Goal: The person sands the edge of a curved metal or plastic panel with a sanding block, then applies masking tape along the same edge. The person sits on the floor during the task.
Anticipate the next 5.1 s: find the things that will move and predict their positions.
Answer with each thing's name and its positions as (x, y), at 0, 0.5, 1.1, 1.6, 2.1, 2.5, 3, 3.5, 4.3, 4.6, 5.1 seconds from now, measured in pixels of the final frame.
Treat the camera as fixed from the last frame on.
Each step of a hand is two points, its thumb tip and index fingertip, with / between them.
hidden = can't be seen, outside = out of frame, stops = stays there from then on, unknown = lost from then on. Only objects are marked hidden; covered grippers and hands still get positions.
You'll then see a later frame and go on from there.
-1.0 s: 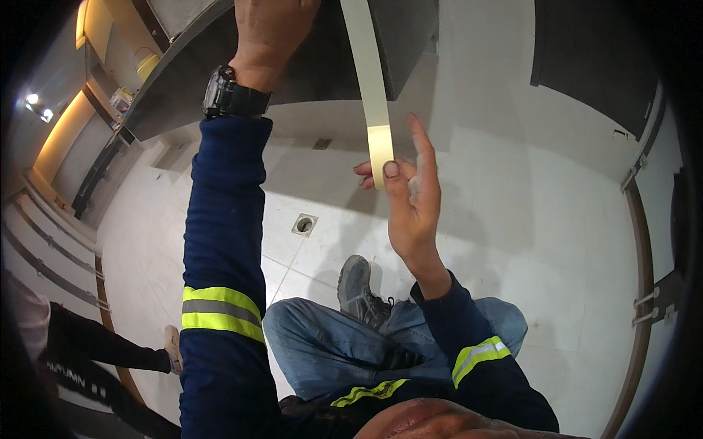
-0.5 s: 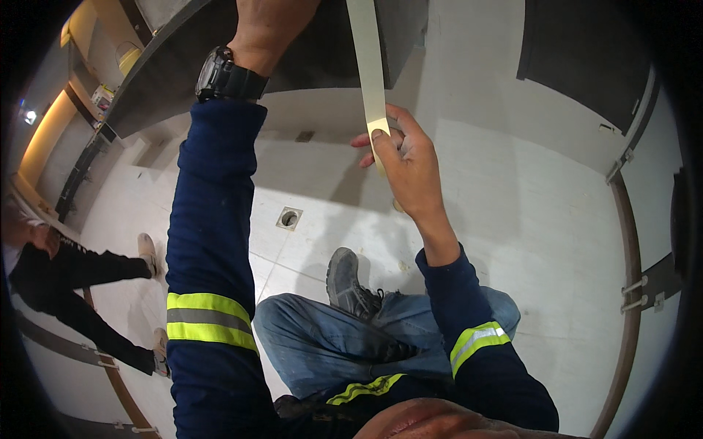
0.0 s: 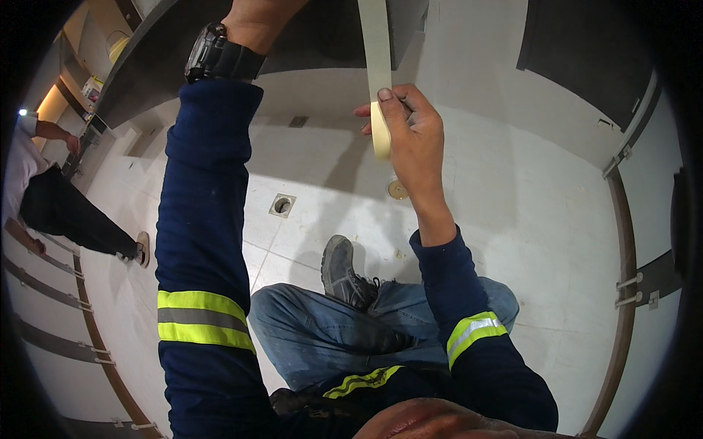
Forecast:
roll of cream masking tape: (381, 131) (385, 129) (386, 126) (384, 123) (383, 122) (383, 124) (380, 121) (381, 116) (374, 162) (422, 159) (435, 128)
left hand: outside outside outside outside outside outside (377, 126)/(381, 62) (387, 78)/(383, 7) (369, 67)/(371, 10) (417, 189)/(406, 146) (457, 170)/(457, 151)
right hand: (381, 89)/(373, 102) (385, 86)/(377, 102) (386, 85)/(377, 97) (386, 86)/(378, 98) (383, 87)/(376, 100) (383, 87)/(375, 98) (382, 88)/(376, 96) (385, 77)/(372, 87) (368, 141)/(364, 143) (413, 123)/(407, 115) (451, 82)/(437, 70)

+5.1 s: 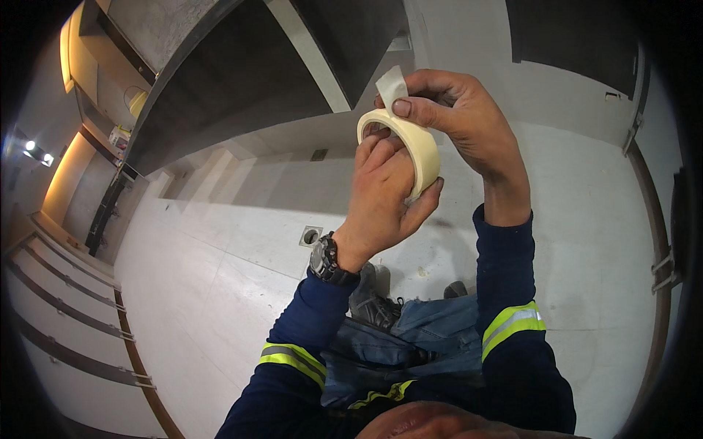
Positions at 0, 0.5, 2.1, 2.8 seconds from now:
left hand: (434, 188)/(429, 170) (434, 188)/(429, 163) (421, 194)/(405, 156) (422, 189)/(409, 150)
right hand: (397, 109)/(390, 99) (417, 82)/(405, 66) outside outside

